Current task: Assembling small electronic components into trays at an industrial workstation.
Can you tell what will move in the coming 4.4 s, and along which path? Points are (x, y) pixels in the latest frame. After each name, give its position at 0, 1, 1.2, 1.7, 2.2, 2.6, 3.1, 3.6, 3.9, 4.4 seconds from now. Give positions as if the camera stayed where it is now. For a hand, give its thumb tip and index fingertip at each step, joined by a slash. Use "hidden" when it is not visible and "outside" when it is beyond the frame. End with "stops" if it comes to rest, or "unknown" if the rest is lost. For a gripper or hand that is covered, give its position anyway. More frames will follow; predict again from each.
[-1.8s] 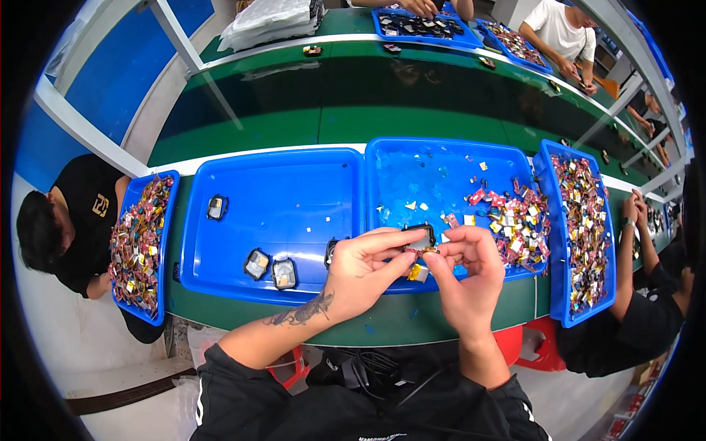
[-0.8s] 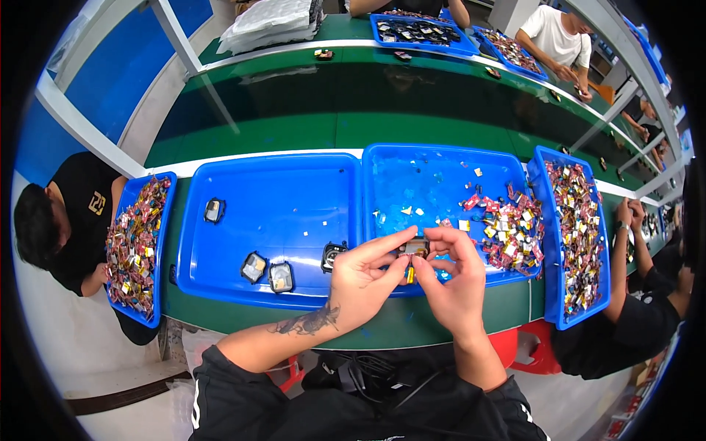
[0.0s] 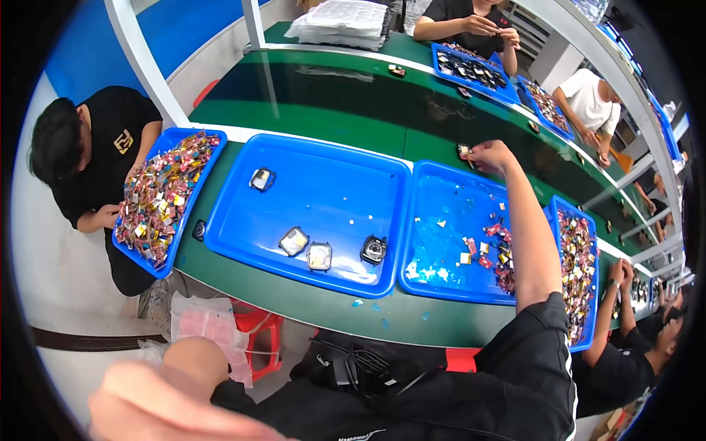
black watch case: (464, 152) (525, 164) stops
black watch case: (374, 250) (378, 222) (419, 232) (426, 243) (424, 247) (413, 234) (414, 237) (435, 242) (441, 248) (442, 249)
red circuit board with battery: (467, 155) (526, 166) stops
red circuit board with battery: hidden (517, 236) (497, 260) (460, 276) (454, 272) (442, 261) (458, 275) (447, 264) (441, 271) (439, 276)
left hand: outside (384, 220)/(397, 199) (431, 249)/(450, 226) (445, 276)/(451, 267) (442, 275)/(441, 266) (435, 261)/(435, 254) (426, 247)/(431, 218) (428, 252)/(434, 232) (430, 262)/(440, 239) (430, 267)/(442, 242)
right hand: (465, 155)/(471, 152) (521, 233)/(517, 228) (507, 253)/(499, 245) (477, 263)/(470, 251) (460, 272)/(458, 271) (455, 252)/(458, 239) (461, 268)/(462, 261) (450, 267)/(453, 255) (450, 263)/(452, 248) (447, 260)/(450, 253)

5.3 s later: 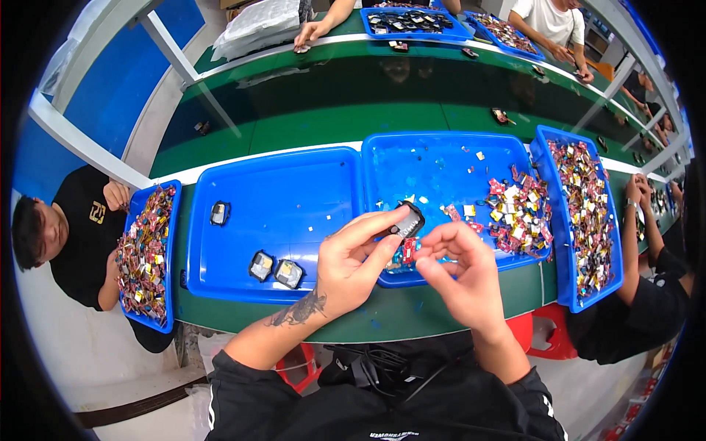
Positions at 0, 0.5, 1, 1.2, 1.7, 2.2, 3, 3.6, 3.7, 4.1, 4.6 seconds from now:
black watch case: (406, 220) (408, 241) (401, 248) (400, 242) (385, 228) (385, 235) (372, 234) (319, 249) (310, 248) (428, 116) (446, 113)
black watch case: (261, 265) (261, 265) (261, 265) (261, 265) (261, 265) (261, 265) (261, 265) (261, 265) (261, 265) (264, 266) (324, 199)
red circuit board with battery: (407, 251) (416, 275) (412, 264) (409, 255) (389, 244) (387, 244) (379, 245) (319, 258) (312, 258) (428, 119) (447, 114)
left hand: (396, 244)/(406, 211) (399, 263)/(421, 248) (405, 269)/(414, 258) (409, 266)/(418, 247) (405, 257)/(413, 221) (406, 254)/(408, 205) (407, 253)/(403, 212) (400, 244)/(396, 211) (408, 236)/(396, 192) (269, 268)/(256, 244) (321, 193)/(322, 181)
right hand: (416, 263)/(428, 245) (425, 259)/(428, 248) (429, 262)/(433, 255) (424, 260)/(433, 247) (422, 250)/(439, 242) (416, 251)/(433, 222) (423, 247)/(436, 221) (411, 245)/(419, 211) (420, 230)/(426, 193) (427, 124)/(437, 106) (476, 191)/(470, 181)

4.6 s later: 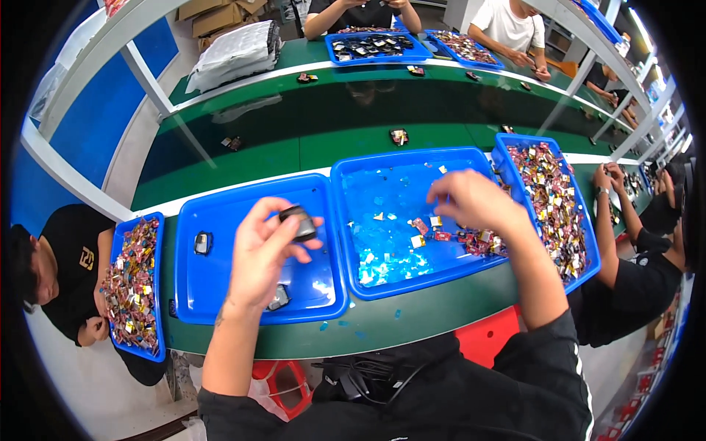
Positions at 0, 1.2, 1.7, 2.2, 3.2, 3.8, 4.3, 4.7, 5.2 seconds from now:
black watch case: (298, 224) (364, 244) (354, 234) (366, 233) (370, 232) (361, 226) (366, 231) (370, 255) (373, 244)
red circuit board with battery: hidden (404, 267) (389, 248) (378, 247) (388, 267) (381, 247) (382, 259) (392, 274) (387, 260)
left hand: (295, 219)/(295, 208) (391, 273)/(390, 261) (379, 255)/(384, 244) (365, 248)/(369, 216) (372, 254)/(380, 224) (357, 239)/(363, 209) (365, 256)/(384, 237) (372, 276)/(384, 264) (381, 270)/(391, 246)
right hand: (442, 203)/(435, 194) (396, 253)/(397, 253) (395, 244)/(396, 236) (388, 248)/(382, 236) (382, 246)/(385, 240) (394, 263)/(401, 243) (393, 262)/(395, 251) (400, 270)/(402, 262) (392, 266)/(407, 233)

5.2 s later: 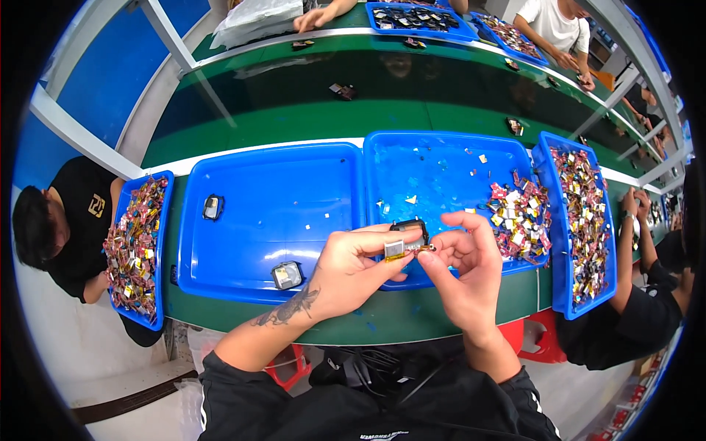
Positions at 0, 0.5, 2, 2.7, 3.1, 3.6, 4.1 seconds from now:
black watch case: (409, 233) (409, 236) (462, 118) stops
black watch case: (288, 276) (288, 276) (390, 225) (394, 228) (417, 242) (409, 232) (418, 237)
red circuit board with battery: (417, 249) (401, 243) (459, 116) stops
red circuit board with battery: hidden hidden hidden (428, 261) (443, 256) (434, 253) (431, 251)
left hand: (408, 259)/(422, 234) (408, 251)/(410, 207) (390, 215)/(386, 191) (420, 264)/(423, 250) (430, 270)/(428, 257) (412, 250)/(414, 212) (413, 253)/(425, 214)
right hand: (421, 256)/(442, 223) (411, 246)/(433, 201) (488, 205)/(487, 200) (437, 254)/(436, 244) (445, 233)/(445, 237) (436, 246)/(436, 233) (433, 251)/(435, 244)

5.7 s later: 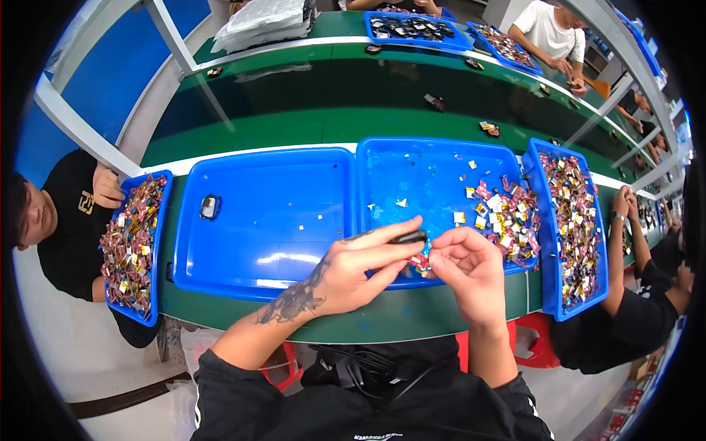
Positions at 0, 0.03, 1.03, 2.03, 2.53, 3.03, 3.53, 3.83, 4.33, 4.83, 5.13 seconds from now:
black watch case: (409, 237) (408, 240) (410, 240) (406, 102) (411, 110) (436, 108) stops
black watch case frame: (210, 206) (210, 206) (210, 206) (226, 205) (233, 204) (407, 238) (415, 236) (408, 239) (395, 228) (397, 233) (407, 237)
black watch back cover: hidden hidden hidden hidden hidden (406, 237) (414, 238) (410, 243) (453, 234) (439, 248) (417, 259)
red circuit board with battery: (421, 261) (421, 261) (408, 254) (402, 99) (409, 109) (433, 107) stops
left hand: (400, 256)/(417, 238) (401, 261)/(418, 242) (408, 266)/(421, 241) (222, 191)/(209, 184) (244, 203)/(232, 200) (375, 252)/(384, 192) (404, 251)/(413, 231) (395, 245)/(409, 237) (381, 227)/(399, 229) (384, 235)/(401, 231) (394, 258)/(403, 240)
right hand: (431, 259)/(434, 245) (433, 259)/(434, 245) (420, 260)/(438, 232) (407, 112)/(419, 91) (410, 114)/(418, 107) (412, 248)/(411, 214) (409, 259)/(429, 220) (410, 261)/(415, 229) (462, 230)/(443, 221) (449, 248)/(451, 220) (427, 257)/(422, 249)

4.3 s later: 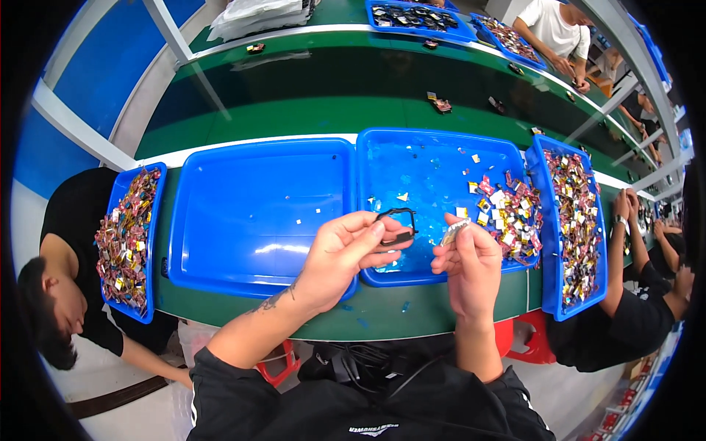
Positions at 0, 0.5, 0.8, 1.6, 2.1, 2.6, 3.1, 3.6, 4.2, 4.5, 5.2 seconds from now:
black watch case frame: (395, 226) (397, 231) (408, 236) (354, 214) (395, 254) (398, 250) (400, 229) (403, 234) (404, 243) (394, 249) (382, 244)
black watch back cover: (455, 232) (439, 246) (417, 258) (427, 273) (403, 268) (403, 255) (416, 248) (407, 245) (404, 252) (398, 258) (388, 245)
left hand: (381, 224)/(399, 226) (384, 232)/(401, 228) (393, 256)/(403, 238) (338, 203)/(358, 191) (391, 253)/(401, 229) (384, 260)/(398, 246) (382, 234)/(404, 217) (390, 243)/(409, 221) (389, 249)/(410, 225) (386, 250)/(401, 230) (372, 223)/(397, 231)
right hand: (463, 229)/(444, 218) (450, 246)/(453, 217) (427, 257)/(422, 248) (427, 272)/(421, 259) (398, 270)/(390, 261) (406, 264)/(405, 254) (416, 249)/(428, 232) (406, 248)/(420, 232) (408, 256)/(414, 236) (399, 260)/(403, 249) (404, 267)/(404, 238)

